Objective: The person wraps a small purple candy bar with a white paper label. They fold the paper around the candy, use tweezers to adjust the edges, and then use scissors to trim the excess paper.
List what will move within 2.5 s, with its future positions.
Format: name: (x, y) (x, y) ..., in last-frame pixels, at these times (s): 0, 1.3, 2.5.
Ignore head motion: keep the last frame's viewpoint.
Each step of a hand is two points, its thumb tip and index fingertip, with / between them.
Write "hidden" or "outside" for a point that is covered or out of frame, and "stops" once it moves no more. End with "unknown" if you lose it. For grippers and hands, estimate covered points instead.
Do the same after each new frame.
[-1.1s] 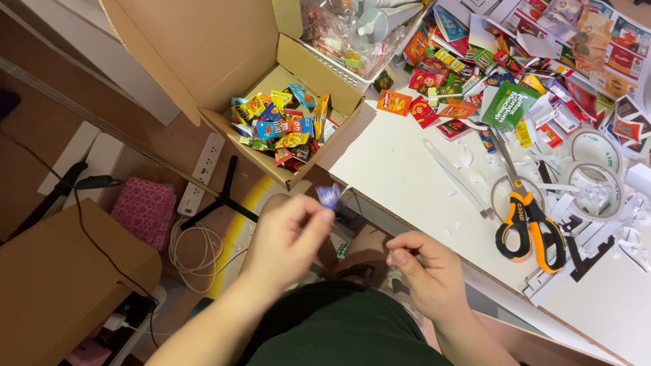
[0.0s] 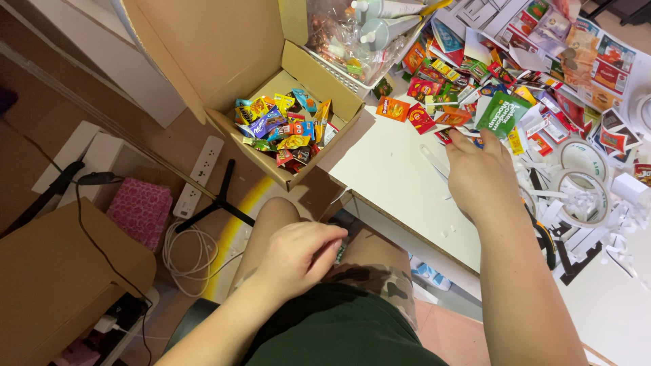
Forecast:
red and white paper label: (447, 134) (392, 234) (394, 234)
left hand: (340, 238)/(349, 234) (374, 232)/(385, 242) (376, 236)/(386, 246)
right hand: (462, 164)/(452, 149) (404, 250)/(412, 233) (403, 246)/(400, 244)

